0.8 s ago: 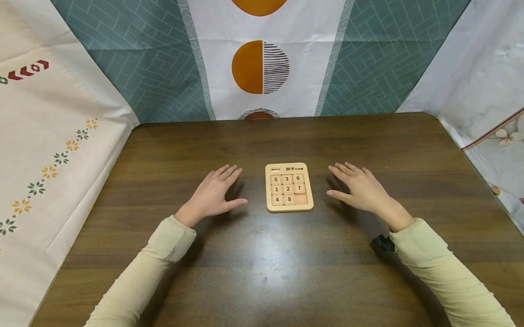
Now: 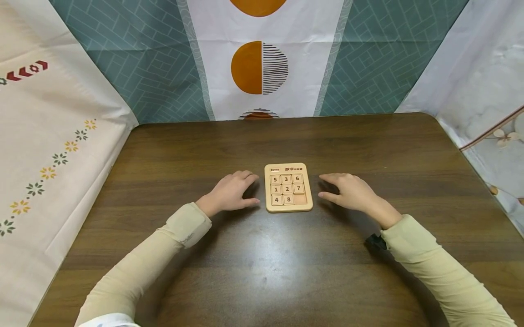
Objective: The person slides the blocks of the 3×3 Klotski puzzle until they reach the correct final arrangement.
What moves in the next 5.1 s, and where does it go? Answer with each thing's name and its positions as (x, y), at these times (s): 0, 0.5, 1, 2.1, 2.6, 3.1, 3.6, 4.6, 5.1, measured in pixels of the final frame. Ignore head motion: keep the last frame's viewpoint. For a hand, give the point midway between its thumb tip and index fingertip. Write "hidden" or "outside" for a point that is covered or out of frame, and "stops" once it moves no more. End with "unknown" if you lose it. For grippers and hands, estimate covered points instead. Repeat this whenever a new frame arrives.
wooden number 7 tile: (299, 188) (299, 188) (299, 188) (299, 189) (299, 189) (300, 192) (301, 199) stops
left hand: (257, 189) (268, 189) stops
right hand: (318, 185) (313, 189) (308, 193) (301, 203) (301, 204) (302, 207) (305, 215) (297, 192) unknown

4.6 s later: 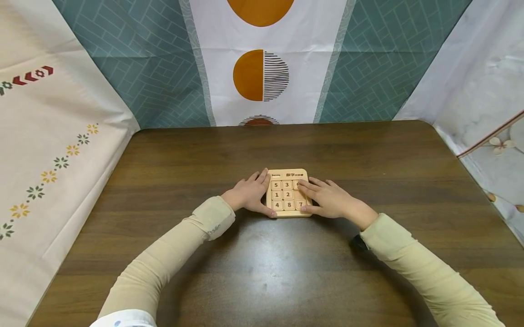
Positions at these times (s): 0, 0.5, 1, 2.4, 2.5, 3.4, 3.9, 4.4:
wooden number 3 tile: (287, 184) (287, 184) (287, 184) (290, 184) (292, 184) (298, 184) stops

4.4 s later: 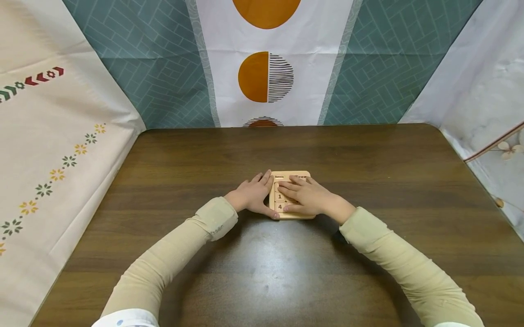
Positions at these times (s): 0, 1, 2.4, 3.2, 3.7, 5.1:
wooden number 1 tile: (280, 197) (280, 197) hidden (280, 186) stops
wooden number 2 tile: (291, 196) (291, 196) hidden hidden (291, 196) (281, 197)

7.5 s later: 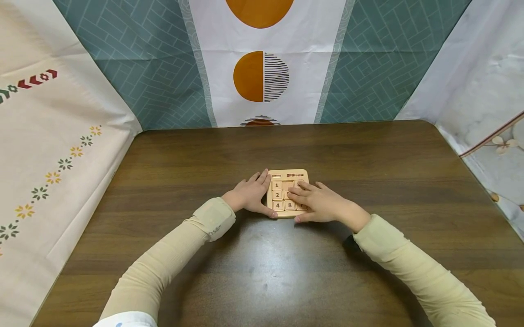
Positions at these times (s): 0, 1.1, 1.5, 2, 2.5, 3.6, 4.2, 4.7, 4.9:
wooden number 3 tile: (299, 184) (296, 185) (296, 186) (291, 186) (287, 186) stops

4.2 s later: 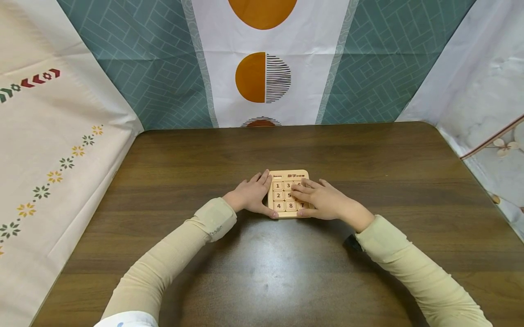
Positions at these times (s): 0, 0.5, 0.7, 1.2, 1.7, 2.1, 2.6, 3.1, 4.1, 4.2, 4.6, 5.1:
wooden number 5 tile: (289, 195) (290, 195) (293, 195) (301, 195) hidden hidden hidden hidden hidden hidden hidden hidden
wooden number 2 tile: (278, 195) (278, 195) (278, 195) (278, 195) (278, 195) (278, 196) (283, 195) (290, 197) hidden hidden hidden hidden
right hand: (291, 203) (289, 209) (292, 209) (299, 208) (285, 209) (278, 209) (283, 208) (290, 209) (276, 197) unknown

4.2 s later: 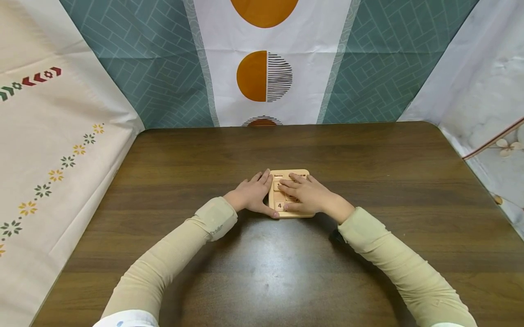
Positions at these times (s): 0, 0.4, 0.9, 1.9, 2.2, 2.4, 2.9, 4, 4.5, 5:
wooden number 3 tile: hidden hidden hidden (292, 182) (290, 182) (289, 182) (283, 183) stops

